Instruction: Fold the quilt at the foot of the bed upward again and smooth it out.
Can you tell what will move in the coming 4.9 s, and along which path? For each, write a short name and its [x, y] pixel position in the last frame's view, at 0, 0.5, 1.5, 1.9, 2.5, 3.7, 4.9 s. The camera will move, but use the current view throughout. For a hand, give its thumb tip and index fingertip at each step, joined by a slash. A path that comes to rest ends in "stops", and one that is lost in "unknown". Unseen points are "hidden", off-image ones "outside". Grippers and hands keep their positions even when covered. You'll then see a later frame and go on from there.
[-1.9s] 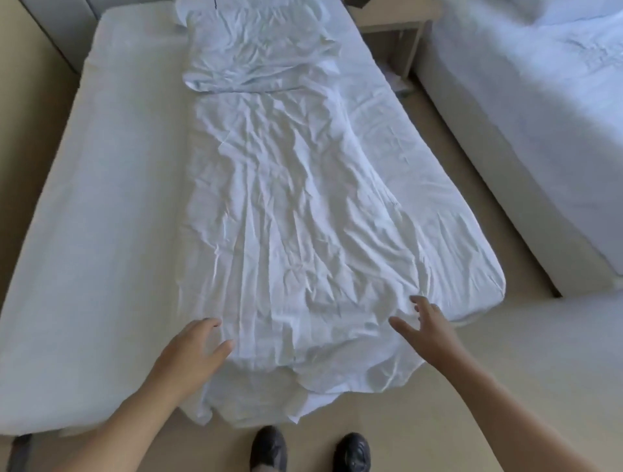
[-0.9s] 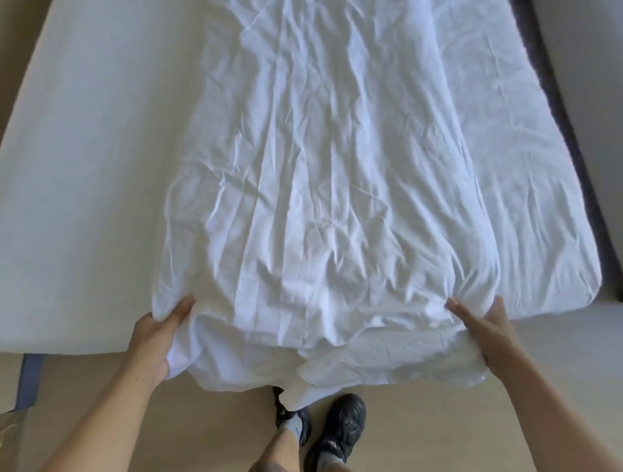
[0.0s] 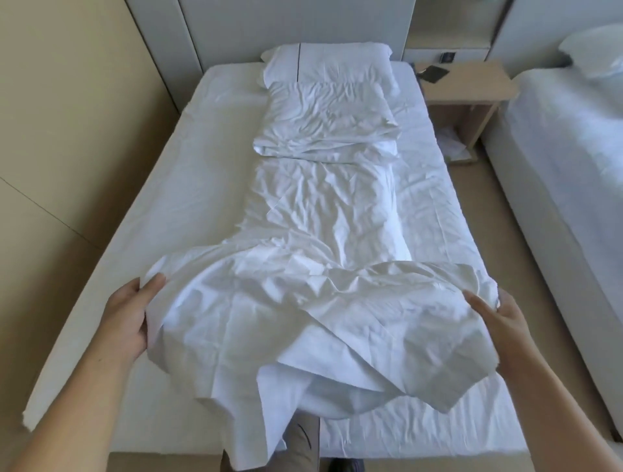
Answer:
white quilt: [321, 258] [313, 162] [322, 180] [319, 171] [317, 153] [319, 181] [322, 189]
left hand: [169, 279]/[173, 279] [223, 157]/[218, 145] [259, 193]/[251, 199] [324, 196]/[316, 170] [316, 159]/[322, 155] [293, 174]/[287, 166] [294, 194]/[287, 182]
right hand: [460, 296]/[464, 292] [408, 172]/[405, 170] [381, 194]/[380, 195] [348, 168]/[347, 169] [348, 170]/[349, 156] [343, 178]/[351, 166] [355, 194]/[369, 184]

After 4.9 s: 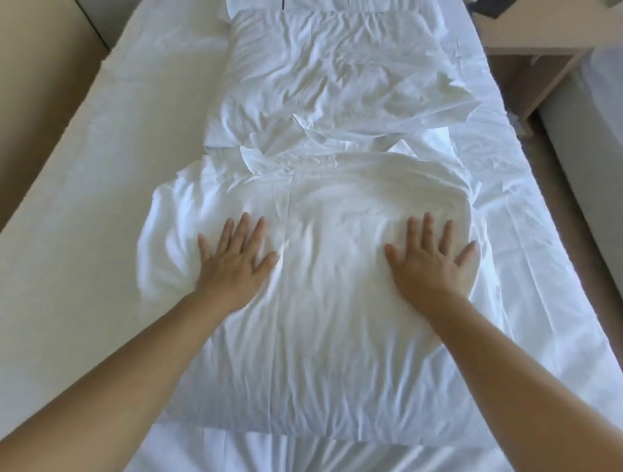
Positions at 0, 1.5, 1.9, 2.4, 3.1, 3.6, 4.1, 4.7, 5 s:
white quilt: [326, 229] [326, 233] [329, 245] [320, 230] [310, 201] [320, 94] outside [338, 31] [335, 71]
left hand: [270, 246]/[258, 215] [228, 298]/[203, 269] [226, 293]/[202, 268] [175, 369]/[135, 358] [127, 332]/[99, 341] [55, 79]/[36, 108] outside outside outside
right hand: [393, 242]/[417, 216] [408, 309]/[439, 276] [408, 302]/[438, 273] [455, 389]/[491, 383] [499, 356]/[530, 396] [581, 157]/[588, 186] outside outside outside/[406, 20]

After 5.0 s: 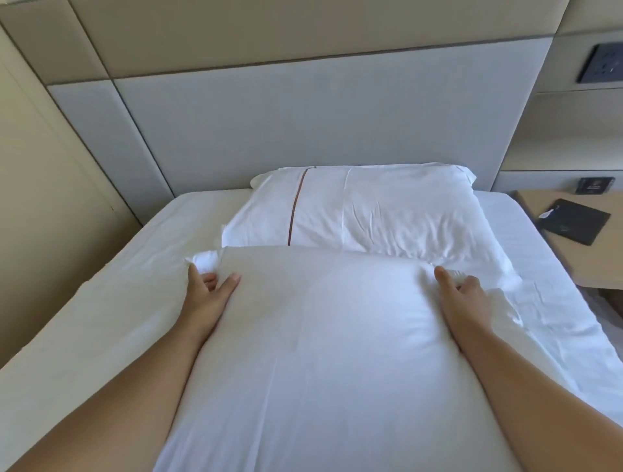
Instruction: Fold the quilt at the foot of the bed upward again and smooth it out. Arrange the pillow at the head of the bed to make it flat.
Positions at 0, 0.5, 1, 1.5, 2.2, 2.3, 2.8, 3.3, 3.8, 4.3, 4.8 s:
white quilt: [336, 360] [350, 367] [332, 356] [343, 393] [311, 427] stops
left hand: [236, 271]/[197, 260] [295, 291]/[293, 261] [277, 293]/[268, 264] [288, 335]/[277, 302] unknown
right hand: [442, 267]/[453, 285] [401, 278]/[423, 250] [382, 287]/[400, 266] [403, 320]/[426, 288] unknown

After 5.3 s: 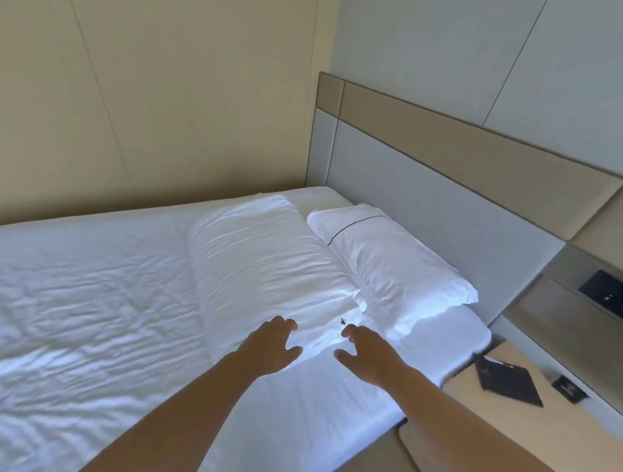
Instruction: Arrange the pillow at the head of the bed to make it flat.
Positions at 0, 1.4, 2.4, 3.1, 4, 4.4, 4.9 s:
white quilt: [271, 277] [283, 283] [299, 267] [306, 284] [280, 247] [274, 272] [276, 275]
left hand: [299, 348]/[294, 326] [316, 240]/[311, 231] [332, 209]/[315, 207] [334, 225]/[322, 226] [255, 212]/[244, 208] [247, 226]/[241, 238] [254, 222]/[245, 232]
right hand: [337, 352]/[344, 335] [336, 275]/[345, 286] [359, 253]/[363, 268] [363, 273]/[368, 275] [283, 208]/[287, 200] [276, 220]/[280, 220] [288, 219]/[289, 218]

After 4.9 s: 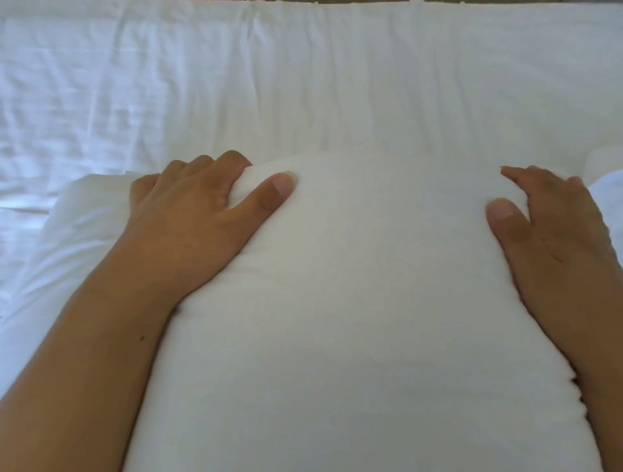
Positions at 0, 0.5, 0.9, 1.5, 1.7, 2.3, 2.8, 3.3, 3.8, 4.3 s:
white quilt: [350, 321] [341, 400] stops
white pillow with red stripe: [608, 200] [608, 200] [608, 200] [608, 200] [608, 200] [608, 200] [608, 200] [608, 200] outside hidden
left hand: [282, 169]/[253, 192] [247, 208]/[221, 158] unknown
right hand: [511, 200]/[506, 164] [559, 248]/[585, 172] unknown

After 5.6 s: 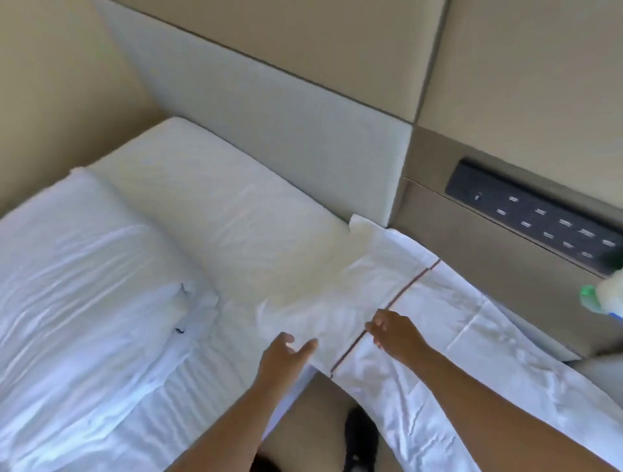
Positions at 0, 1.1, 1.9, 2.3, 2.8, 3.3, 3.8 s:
white quilt: [92, 316] [92, 316] [145, 306] [180, 241] [231, 203] [224, 200] [154, 204]
left hand: [316, 338]/[297, 342] [15, 313]/outside outside [50, 242]/[59, 275] [164, 216]/[161, 236] [171, 216]/[148, 239] [165, 264]/[157, 249]
right hand: [369, 326]/[378, 337] [96, 251]/[131, 224] [131, 234]/[162, 245] [173, 167]/[203, 180] [252, 155]/[273, 155] [243, 153]/[276, 154] [210, 250]/[233, 214]

